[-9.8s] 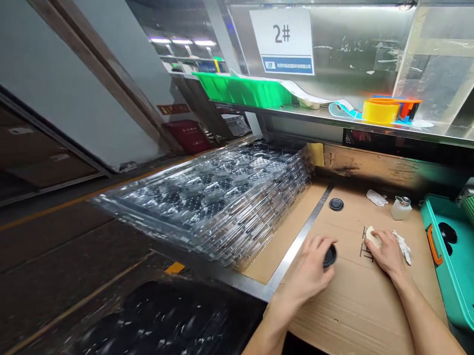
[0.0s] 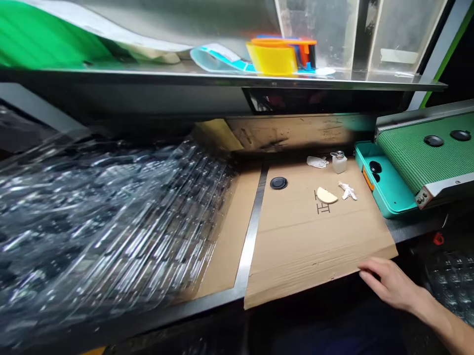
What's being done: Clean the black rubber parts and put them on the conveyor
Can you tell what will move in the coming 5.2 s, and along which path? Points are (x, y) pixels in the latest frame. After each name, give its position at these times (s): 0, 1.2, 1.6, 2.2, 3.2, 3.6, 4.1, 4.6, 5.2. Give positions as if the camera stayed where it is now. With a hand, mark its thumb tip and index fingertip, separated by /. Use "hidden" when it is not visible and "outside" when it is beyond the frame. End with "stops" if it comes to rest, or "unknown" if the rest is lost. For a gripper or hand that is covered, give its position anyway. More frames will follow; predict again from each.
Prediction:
black round rubber part: (433, 141) (445, 139) (340, 175) (306, 186) (310, 186) (306, 187) (309, 188) (311, 188) (313, 189)
beige half-round sponge: (327, 195) hidden hidden (314, 179) (310, 193) (327, 185) (318, 192) (321, 191) (315, 182)

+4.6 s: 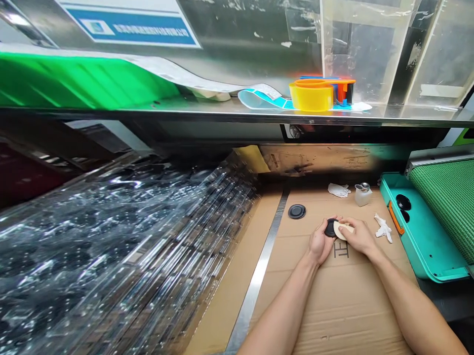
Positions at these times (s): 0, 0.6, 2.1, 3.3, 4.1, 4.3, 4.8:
black round rubber part: (331, 228) (332, 229) (328, 227) (333, 227) (319, 231) (297, 208) (298, 211)
beige half-round sponge: (341, 231) (336, 217) (349, 219) stops
left hand: (326, 219)/(336, 217) (327, 219)/(338, 217) (322, 220)/(330, 212) (339, 225)/(333, 219) (323, 234)/(318, 224) (304, 215)/(298, 202) (300, 217)/(298, 202)
right hand: (339, 230)/(336, 224) (335, 222)/(337, 212) (349, 218)/(351, 214) (349, 217)/(350, 214) (348, 218)/(350, 215) stops

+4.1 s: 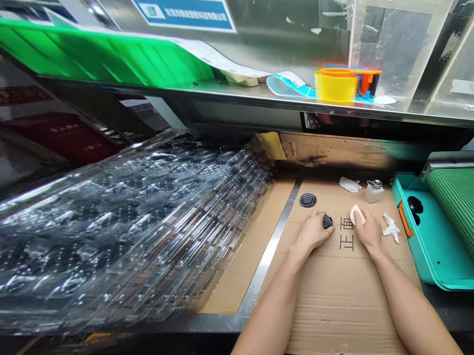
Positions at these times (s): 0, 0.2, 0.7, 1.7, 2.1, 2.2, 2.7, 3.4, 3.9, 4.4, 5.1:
black round rubber part: (327, 222) (308, 197) (308, 200) (307, 202) (319, 207) (337, 215) (348, 231) (340, 223) (344, 228) (345, 230) (349, 231)
small white cloth: (391, 228) (391, 228) (391, 228) (388, 221) (386, 219) (385, 218) (379, 181) (365, 200) (352, 223) (351, 226) hidden
left hand: (330, 225)/(327, 215) (314, 204)/(310, 192) (310, 206)/(309, 192) (312, 207)/(308, 194) (330, 212)/(319, 200) (346, 217)/(338, 214) (354, 224)/(355, 227) (336, 210)/(345, 214) (340, 214)/(349, 220) (341, 213)/(351, 227) (345, 216)/(353, 232)
right hand: (357, 213)/(358, 211) (356, 214)/(357, 211) (355, 215)/(356, 213) (381, 218)/(379, 215) (389, 223)/(388, 222) (389, 222)/(386, 223) (385, 183)/(380, 181) (365, 198)/(365, 198) (348, 221)/(347, 220) (348, 222)/(348, 225) (349, 223)/(350, 227)

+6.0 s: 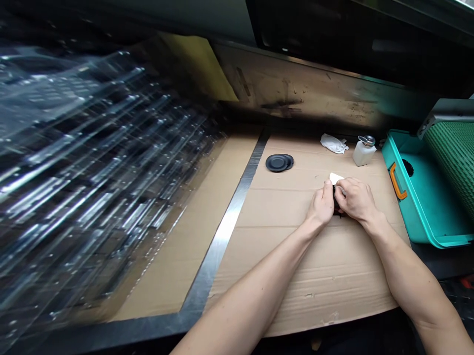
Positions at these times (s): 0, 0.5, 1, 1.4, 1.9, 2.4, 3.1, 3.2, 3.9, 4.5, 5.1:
black round rubber part: (335, 198) (334, 197) (320, 188) (328, 192) (325, 192) (322, 189) (308, 181) (307, 180) (274, 162) (281, 163) (282, 163)
small white cloth: hidden hidden (352, 180) (342, 190) (335, 193) (325, 190) (374, 193) stops
left hand: (331, 179)/(341, 196) (328, 178)/(340, 196) (309, 177)/(332, 182) (318, 172)/(337, 190) (316, 171)/(328, 192) (310, 169)/(328, 186) (294, 173)/(318, 173) (293, 172)/(317, 173) (279, 153)/(275, 159) (293, 161)/(283, 156) (287, 172)/(285, 159)
right hand: (337, 187)/(336, 192) (337, 187)/(337, 192) (345, 175)/(342, 176) (337, 187)/(336, 190) (326, 189)/(321, 190) (329, 190)/(323, 190) (337, 191)/(336, 180) stops

